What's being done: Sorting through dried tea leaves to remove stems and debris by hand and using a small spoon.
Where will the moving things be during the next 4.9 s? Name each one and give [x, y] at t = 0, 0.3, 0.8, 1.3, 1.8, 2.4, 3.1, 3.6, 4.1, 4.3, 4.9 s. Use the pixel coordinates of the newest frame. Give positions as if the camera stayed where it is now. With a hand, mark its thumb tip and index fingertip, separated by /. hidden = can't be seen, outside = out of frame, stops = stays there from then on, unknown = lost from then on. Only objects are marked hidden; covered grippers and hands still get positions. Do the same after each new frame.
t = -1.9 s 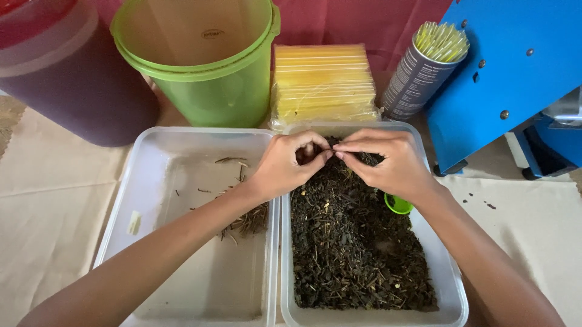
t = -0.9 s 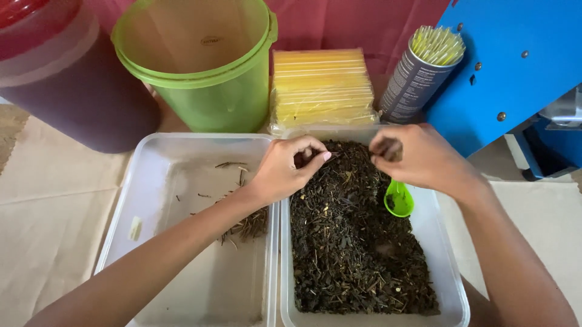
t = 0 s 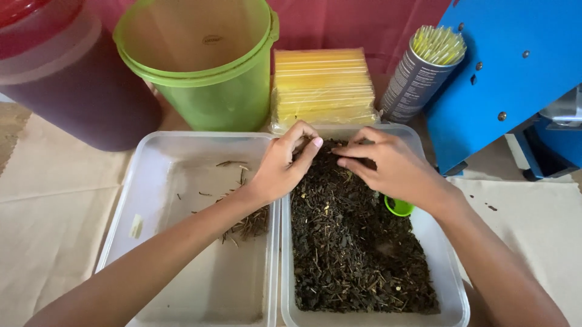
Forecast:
thin brown tea stem: hidden hidden hidden [350, 146] [336, 151] [333, 154] [335, 158] [333, 157] [333, 154] [335, 153] [294, 166]
left hand: [317, 140]/[319, 143] [319, 142]/[320, 145] [320, 145]/[320, 145] [327, 149]/[329, 148] [329, 153]/[335, 152] [331, 155]/[334, 156] [330, 158]/[335, 156] [329, 157]/[334, 153] [330, 158]/[335, 158] [331, 156]/[333, 155] [289, 172]/[292, 168]
right hand: [342, 162]/[337, 152] [346, 167]/[343, 164] [357, 152]/[346, 150] [356, 151]/[350, 146] [347, 153]/[337, 153] [344, 158]/[334, 156] [342, 162]/[335, 158] [342, 162]/[335, 153] [342, 156]/[335, 153] [345, 156]/[339, 156] [302, 165]/[297, 165]

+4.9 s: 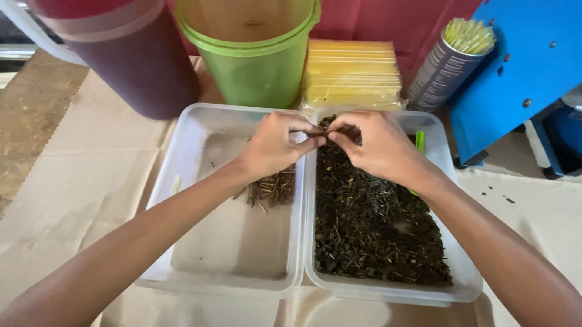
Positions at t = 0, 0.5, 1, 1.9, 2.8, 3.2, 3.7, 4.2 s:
small green plastic spoon: [419, 147] [419, 147] [419, 147] [418, 165] [425, 122] [416, 113] [410, 111] [416, 127]
thin brown tea stem: [326, 134] [274, 157] hidden hidden hidden hidden hidden hidden
left hand: [321, 140]/[323, 137] [266, 150]/[271, 155] [337, 154]/[344, 151] [362, 141]/[365, 136] [358, 129]/[363, 127] [355, 123]/[364, 123] [355, 124]/[368, 118] [355, 127]/[364, 120]
right hand: [335, 133]/[329, 134] [284, 163]/[275, 160] [389, 142]/[397, 144] [416, 157]/[410, 125] [427, 118]/[437, 123] [414, 117]/[412, 122] [394, 127]/[388, 125] [418, 126]/[415, 117]

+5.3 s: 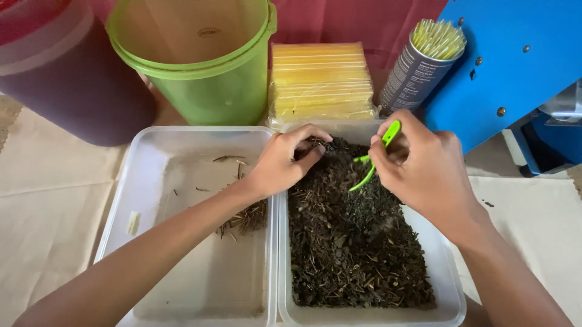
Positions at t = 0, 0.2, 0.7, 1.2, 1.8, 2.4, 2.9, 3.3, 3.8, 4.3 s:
small green plastic spoon: [373, 158] [374, 141] [392, 153] [362, 145] stops
thin brown tea stem: hidden hidden hidden hidden hidden hidden hidden [352, 183] [343, 168] [338, 162]
left hand: [321, 149]/[331, 139] [324, 150]/[330, 141] [324, 149]/[331, 145] [323, 149]/[331, 144] [321, 147]/[331, 140] [322, 147]/[331, 140] [318, 149]/[334, 138] [322, 151]/[332, 149] [338, 168]/[340, 157] [335, 165]/[338, 164]
right hand: [378, 140]/[380, 143] [382, 130]/[385, 132] [382, 143]/[385, 121] [367, 165]/[363, 161] [332, 192]/[328, 184] [336, 199]/[318, 177] [326, 209]/[310, 195] [363, 187]/[356, 182] [349, 172]/[343, 165] [361, 162]/[353, 148]

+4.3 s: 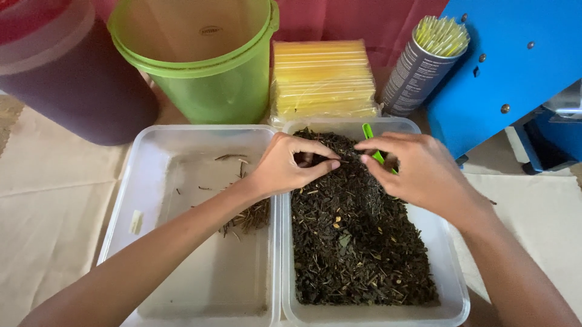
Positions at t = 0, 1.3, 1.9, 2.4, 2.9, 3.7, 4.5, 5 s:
left hand: [338, 163]/[341, 162] [331, 151]/[337, 153] [333, 157]/[340, 154] [333, 154]/[342, 149] [333, 159]/[342, 154] [320, 140]/[324, 140] [328, 148]/[332, 145] [331, 158]/[342, 153]
right hand: [363, 159]/[356, 146] [380, 160]/[369, 162] [353, 159]/[345, 151] [353, 160]/[348, 154] [351, 161]/[344, 154] [338, 269]/[313, 238] [360, 165]/[365, 164] [344, 167]/[344, 165]

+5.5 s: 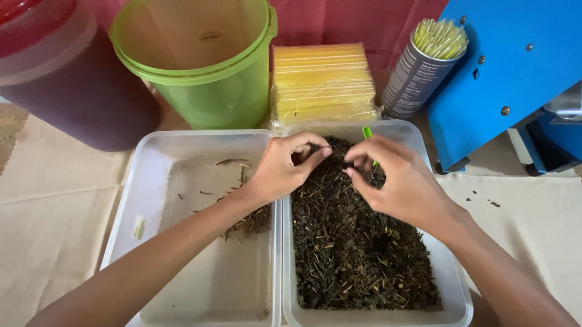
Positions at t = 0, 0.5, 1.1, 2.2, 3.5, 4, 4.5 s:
right hand: [348, 175]/[346, 162] [362, 182]/[358, 178] [327, 223]/[316, 178] [353, 183]/[344, 171] [372, 189]/[371, 194] [372, 190]/[375, 194] [359, 189]/[349, 174]

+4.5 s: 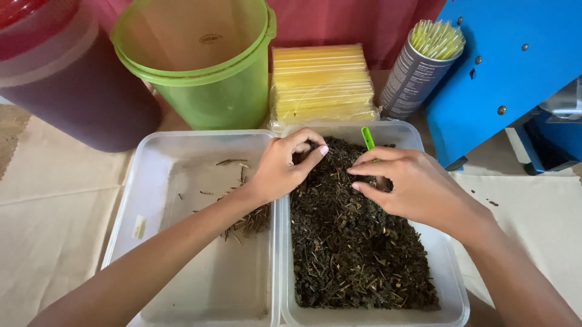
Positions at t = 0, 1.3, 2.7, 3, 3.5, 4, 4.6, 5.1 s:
left hand: [325, 149]/[328, 148] [329, 159]/[341, 158] [331, 170]/[339, 165] [330, 168]/[338, 162] [330, 169]/[339, 162] [330, 165]/[339, 160] [331, 165]/[340, 161] [325, 152]/[331, 147]
right hand: [356, 187]/[347, 172] [349, 171]/[338, 164] [345, 173]/[342, 175] [341, 174]/[339, 173] [342, 171]/[338, 169] [342, 171]/[337, 169] [344, 172]/[338, 167] [353, 169]/[345, 166]

